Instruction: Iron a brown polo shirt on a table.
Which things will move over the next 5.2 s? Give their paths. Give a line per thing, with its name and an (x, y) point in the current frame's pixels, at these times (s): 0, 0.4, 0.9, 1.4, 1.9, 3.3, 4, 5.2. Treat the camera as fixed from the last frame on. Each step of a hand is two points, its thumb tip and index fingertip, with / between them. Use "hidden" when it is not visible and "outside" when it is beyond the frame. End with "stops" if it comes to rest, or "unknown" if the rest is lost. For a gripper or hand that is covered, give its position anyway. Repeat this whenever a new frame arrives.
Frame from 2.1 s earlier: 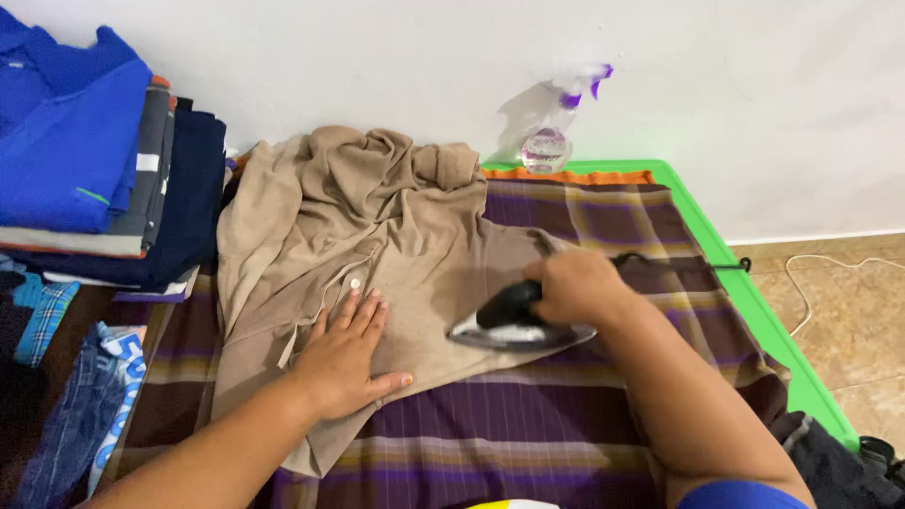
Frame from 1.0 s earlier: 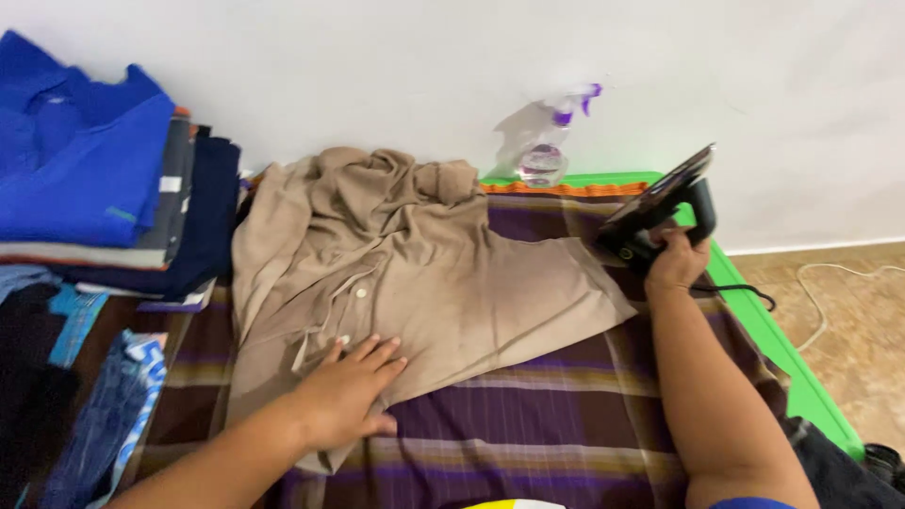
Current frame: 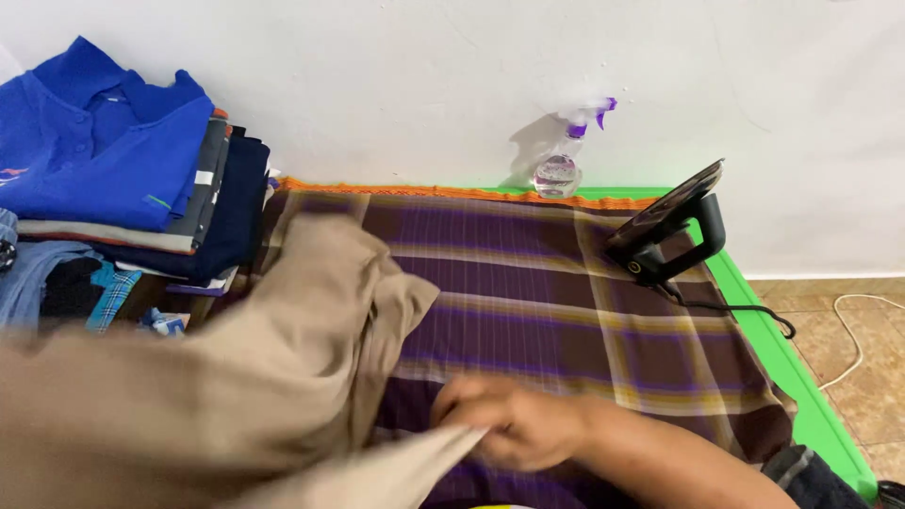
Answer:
brown polo shirt: (247, 389) (407, 302) (370, 304) stops
black clothes iron: (670, 229) (670, 229) (670, 229) (654, 223) (519, 284) (499, 270) (536, 305) (548, 350)
right hand: (479, 435)/(447, 442) (591, 308)/(589, 308) (693, 285)/(726, 289) (667, 245)/(693, 232) (538, 258)/(542, 251) (512, 240)/(527, 229) (561, 285)/(557, 261) (573, 343)/(577, 330)

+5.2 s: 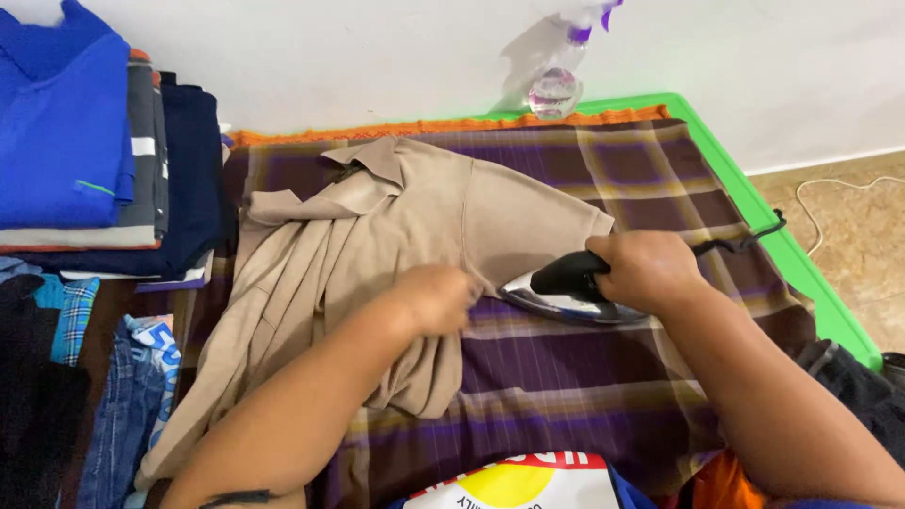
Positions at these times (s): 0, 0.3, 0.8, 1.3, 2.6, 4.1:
brown polo shirt: (361, 269) (370, 260) (367, 263) (374, 258) (400, 300) (416, 260)
black clothes iron: (573, 290) (545, 302) (556, 304) (612, 263) (519, 263) (697, 128)
left hand: (462, 324)/(453, 309) (440, 322)/(439, 314) (439, 327)/(435, 315) (437, 328)/(431, 317) (415, 243)/(405, 208) (336, 203)/(303, 195)
right hand: (598, 279)/(599, 266) (572, 285)/(568, 270) (572, 289)/(572, 279) (633, 246)/(636, 233) (532, 239)/(527, 229) (707, 148)/(718, 132)

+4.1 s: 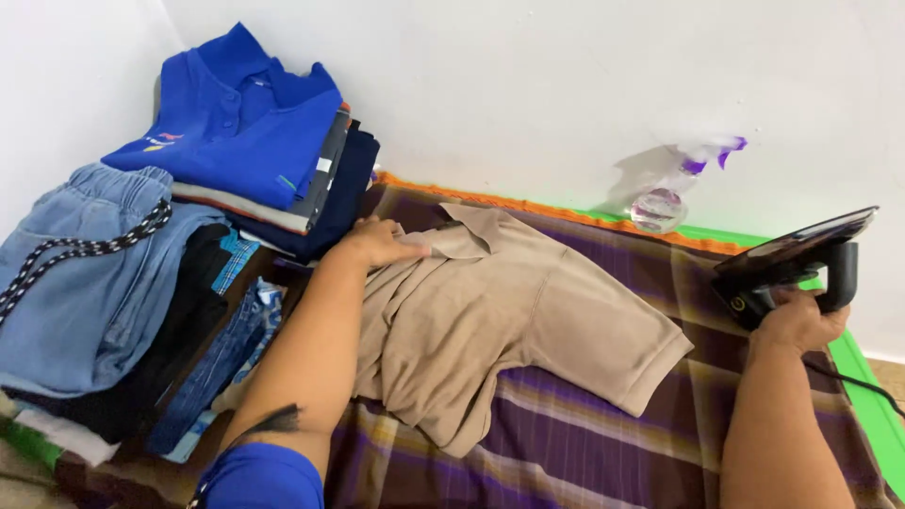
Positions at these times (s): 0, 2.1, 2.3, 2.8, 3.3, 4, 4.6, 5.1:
brown polo shirt: (474, 311) (452, 263) (427, 301) (423, 316) (432, 327) (460, 337) (363, 335) (363, 335)
black clothes iron: (792, 269) (846, 258) (846, 258) (846, 258) (846, 258) (846, 258) (846, 258) (805, 259)
left hand: (423, 242)/(399, 229) outside (441, 151)/(420, 123) (423, 217)/(422, 195) (618, 393)/(626, 387) (505, 236)/(502, 237) (581, 336)/(578, 273) (518, 277)/(515, 250)
right hand: (802, 291)/(819, 279) (796, 273)/(785, 254) (681, 288)/(675, 279) (616, 328)/(625, 310) (645, 315)/(654, 311) (651, 317)/(664, 321) (649, 356)/(668, 331) (765, 291)/(785, 280)

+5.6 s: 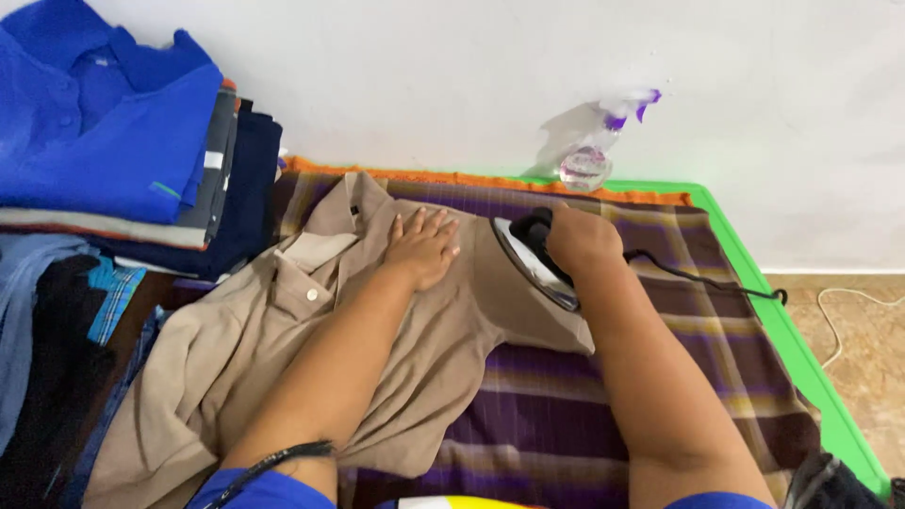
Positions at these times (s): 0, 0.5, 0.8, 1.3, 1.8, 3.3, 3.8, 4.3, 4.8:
black clothes iron: (537, 259) (472, 269) (485, 346) (468, 283) (481, 286) (613, 293) (680, 249) (575, 283) (608, 305)
right hand: (560, 226)/(562, 224) (505, 221)/(530, 208) (529, 272)/(556, 265) (523, 231)/(536, 225) (523, 233)/(535, 220) (632, 246)/(630, 219) (664, 224)/(676, 212) (581, 283)/(578, 273) (591, 289)/(592, 279)

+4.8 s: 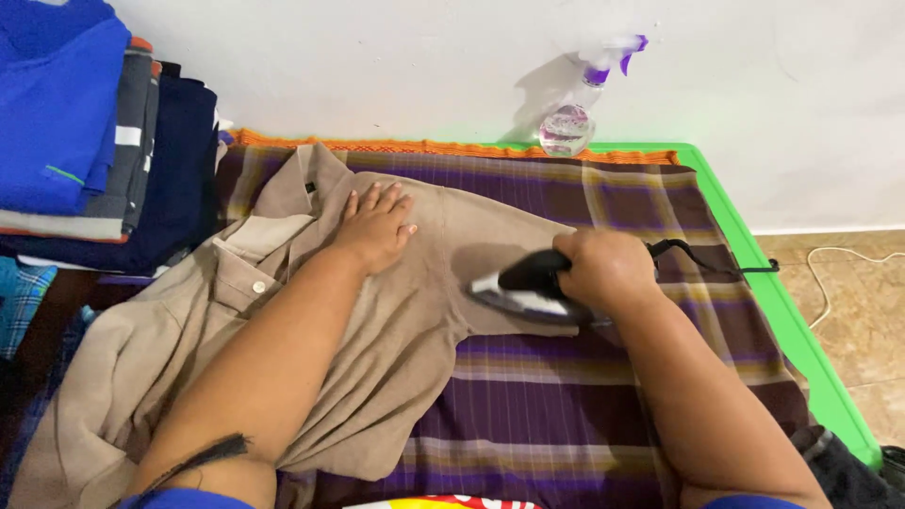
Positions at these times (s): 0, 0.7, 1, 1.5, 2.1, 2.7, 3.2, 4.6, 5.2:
black clothes iron: (534, 290) (561, 239) (548, 278) (546, 281) (541, 274) (553, 240) (545, 243) (541, 223) (541, 292)
right hand: (565, 265)/(567, 254) (579, 220)/(591, 204) (576, 257)/(578, 244) (572, 260)/(573, 247) (568, 257)/(567, 243) (573, 218)/(583, 207) (571, 225)/(578, 215) (565, 176)/(573, 175) (571, 277)/(561, 253)

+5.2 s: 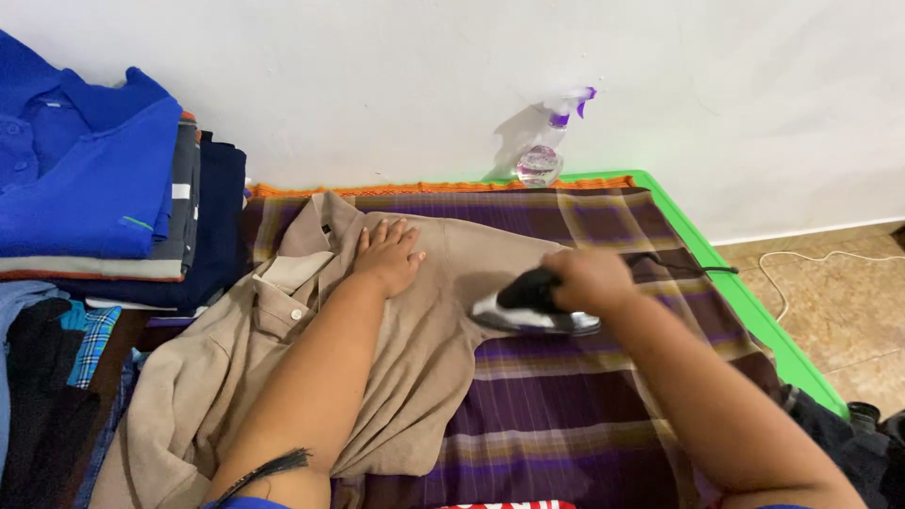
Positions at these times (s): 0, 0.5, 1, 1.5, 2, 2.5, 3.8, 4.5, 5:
brown polo shirt: (297, 342) (297, 342) (297, 342) (297, 342) (297, 342) (297, 342) (297, 342) (297, 342) (393, 327)
black clothes iron: (534, 304) (526, 268) (555, 235) (522, 259) (544, 236) (531, 290) (636, 185) (647, 161) (647, 161)
left hand: (420, 253)/(414, 226) (417, 254)/(411, 227) (416, 256)/(411, 230) (415, 255)/(410, 229) (414, 254)/(409, 228) (415, 255)/(411, 226) (416, 257)/(412, 228) (416, 244)/(408, 210) (358, 277)/(356, 257)
right hand: (558, 288)/(548, 269) (548, 249)/(550, 242) (572, 205)/(577, 199) (534, 240)/(536, 233) (565, 204)/(570, 201) (533, 277)/(532, 266) (637, 198)/(642, 193) (528, 243)/(542, 216) (641, 196)/(628, 206)

